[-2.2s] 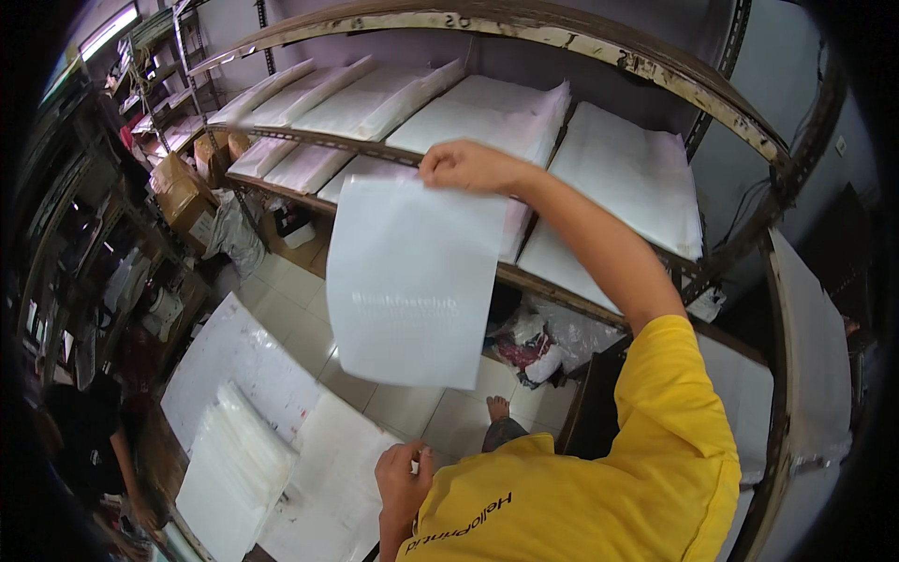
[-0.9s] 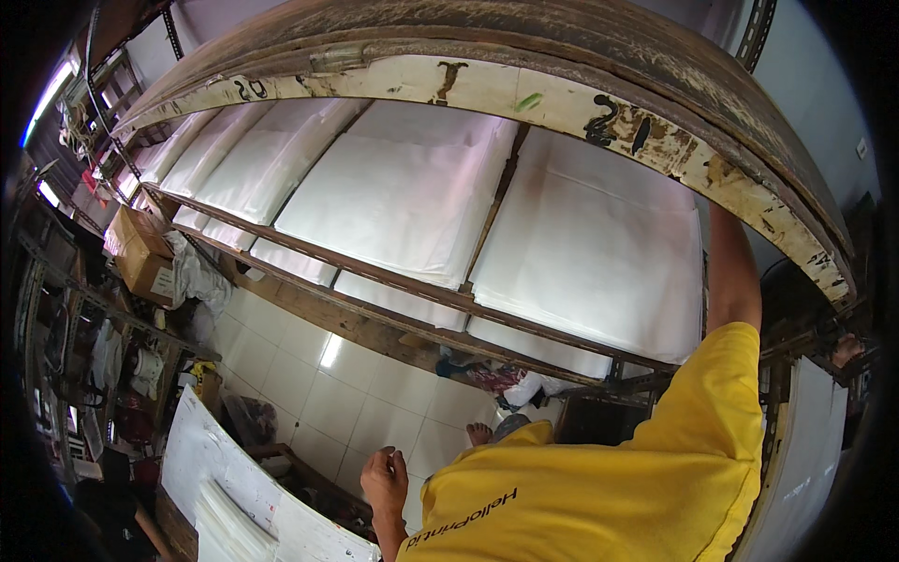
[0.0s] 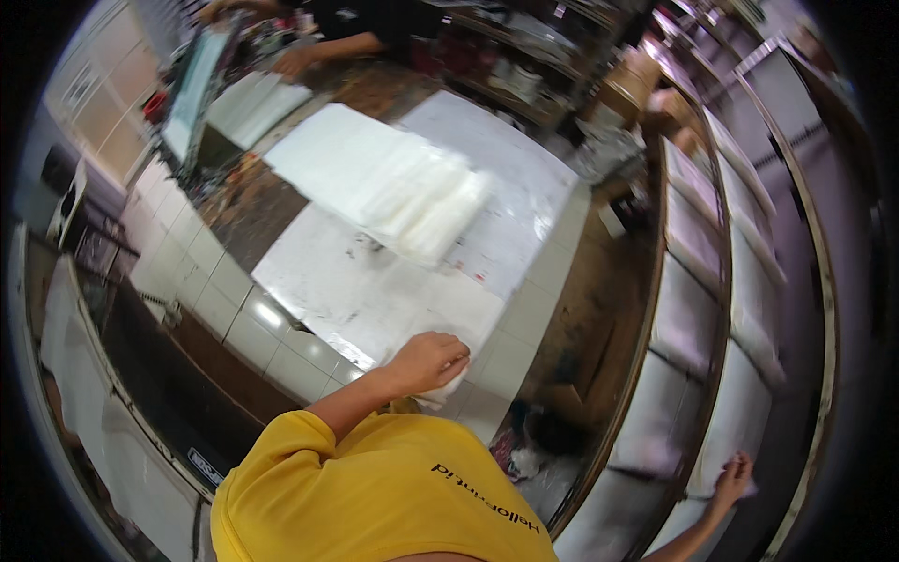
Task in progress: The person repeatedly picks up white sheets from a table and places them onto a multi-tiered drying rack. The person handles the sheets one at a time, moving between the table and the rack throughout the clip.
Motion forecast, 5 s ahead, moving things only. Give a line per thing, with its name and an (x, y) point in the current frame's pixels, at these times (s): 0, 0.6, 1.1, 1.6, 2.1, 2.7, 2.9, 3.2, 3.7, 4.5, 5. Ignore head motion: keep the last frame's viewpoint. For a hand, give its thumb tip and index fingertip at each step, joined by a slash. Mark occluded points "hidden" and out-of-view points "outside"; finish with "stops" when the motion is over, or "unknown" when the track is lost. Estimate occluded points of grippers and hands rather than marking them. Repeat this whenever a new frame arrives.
white printed plastic sheet: (256, 107) (256, 107) (276, 135) (419, 282) (670, 471) (649, 558) (647, 559) (646, 560) (654, 561) hidden hidden
left hand: (465, 360)/(465, 355) (295, 211)/(288, 194) (315, 192)/(313, 191) (438, 359)/(439, 354) (459, 340)/(460, 334) (468, 326)/(464, 319) (467, 324)/(463, 317) (466, 324)/(463, 319) (473, 328)/(471, 326) (455, 333)/(457, 325) (283, 201)/(275, 186)
right hand: (733, 469)/(736, 462) (584, 360)/(584, 357) (547, 382)/(548, 377) (470, 314)/(480, 307) (718, 510)/(720, 506) outside outside outside outside (519, 404)/(517, 405) (516, 398)/(514, 399)

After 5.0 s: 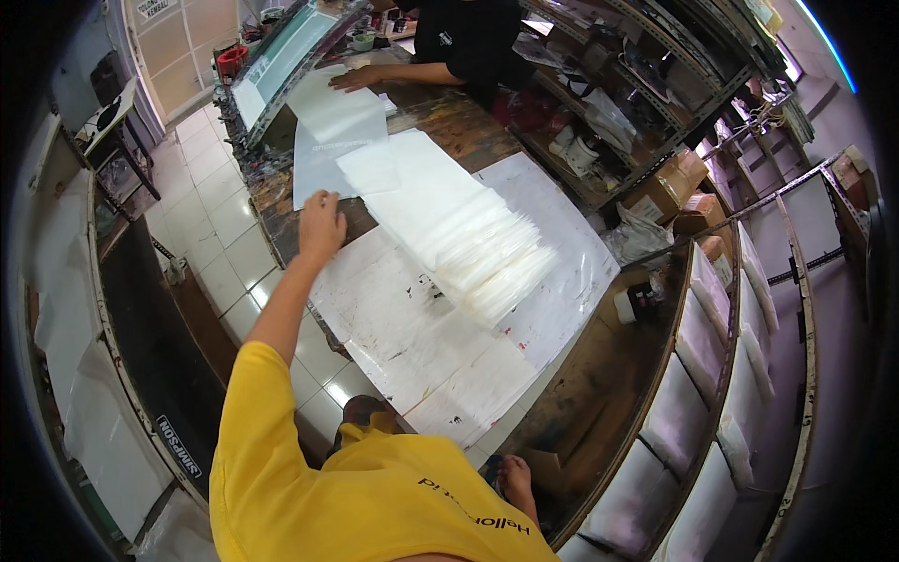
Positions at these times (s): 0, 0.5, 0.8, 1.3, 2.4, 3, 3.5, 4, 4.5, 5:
white printed plastic sheet: (341, 152) (354, 151) (529, 267) (670, 441) (711, 528) (715, 529) (754, 504) stops
white printed plastic sheet: hidden hidden hidden hidden hidden hidden (363, 118) (363, 118) (339, 150) (460, 220)
left hand: (338, 216)/(335, 198) (353, 209)/(347, 213) (445, 315)/(429, 323) (533, 415)/(524, 413) (478, 373)/(470, 369) (479, 372)/(471, 368) (488, 387)/(482, 390) (439, 337)/(436, 336) (327, 206)/(323, 195) (425, 248)/(421, 247)
right hand: (508, 457)/(505, 457) (526, 458)/(523, 459) (516, 387)/(515, 369) (585, 386)/(584, 379) outside outside (732, 510)/(736, 506) (653, 394)/(653, 383) (601, 421)/(601, 414) (565, 377)/(562, 375)

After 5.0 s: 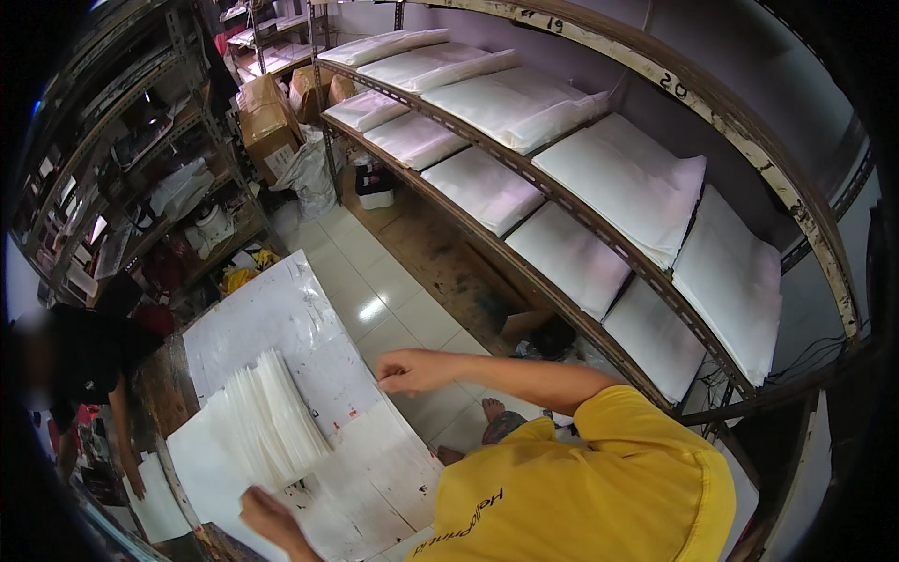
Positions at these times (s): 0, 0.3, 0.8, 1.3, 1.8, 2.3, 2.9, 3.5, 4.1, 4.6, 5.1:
white printed plastic sheet: (232, 457) (324, 431) (496, 211) (619, 164) (619, 192) (605, 198) stops
white printed plastic sheet: hidden hidden hidden hidden hidden hidden (150, 539) (150, 539) (192, 528) (209, 520) (270, 479)
left hand: (259, 491)/(259, 492) (389, 430)/(387, 429) (426, 430)/(421, 428) (411, 420)/(409, 422) (417, 421)/(415, 422) (402, 446)/(399, 447) (321, 525)/(304, 529) (315, 529)/(300, 533) (242, 536)/(235, 535) (243, 533)/(243, 535) (367, 478)/(364, 478)
right hand: (384, 388)/(385, 383) (360, 394)/(360, 382) (560, 139)/(553, 134) (684, 198)/(689, 191) (689, 213)/(690, 209) (691, 184)/(691, 173) (444, 289)/(440, 286) (489, 399)/(494, 397) (498, 391)/(500, 387) (435, 386)/(439, 391) (329, 453)/(326, 436)

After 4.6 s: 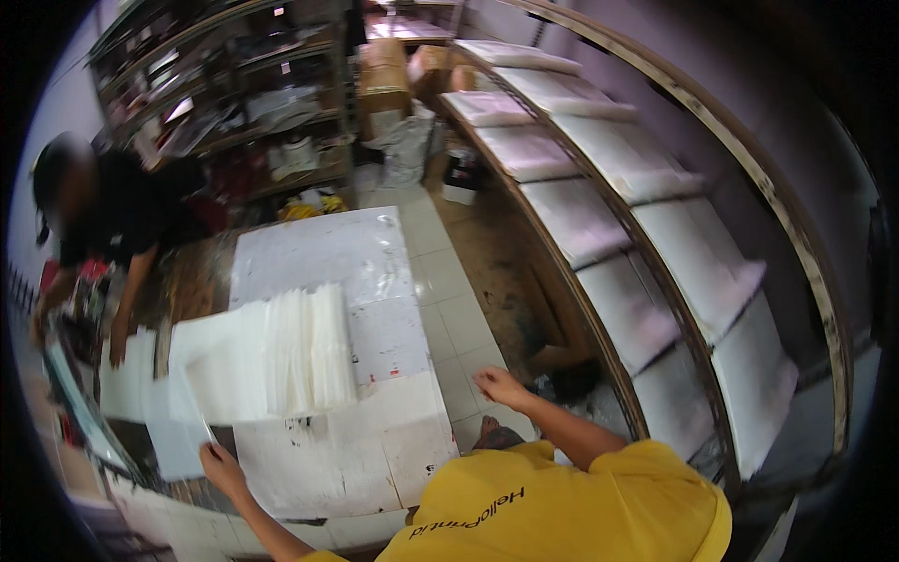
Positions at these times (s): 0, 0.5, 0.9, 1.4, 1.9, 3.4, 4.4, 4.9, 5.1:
white printed plastic sheet: (190, 414) (337, 392) (461, 312) (593, 140) (643, 150) hidden hidden (648, 135) (648, 135)
white printed plastic sheet: hidden hidden hidden hidden hidden (160, 382) (206, 346) (394, 203) (468, 161)
left hand: (214, 442)/(212, 443) (393, 436)/(390, 435) (420, 414)/(421, 418) (404, 394)/(404, 404) (403, 382)/(398, 392) (350, 412)/(356, 417) (230, 378)/(228, 378) (436, 275)/(432, 266) (451, 277)/(446, 266)
right hand: (474, 379)/(475, 385) (375, 396)/(377, 380) (436, 270)/(431, 259) (621, 112)/(616, 111) (695, 166)/(697, 168) (538, 90)/(536, 91) (410, 224)/(395, 213) (416, 236)/(407, 233) (475, 169)/(465, 164)

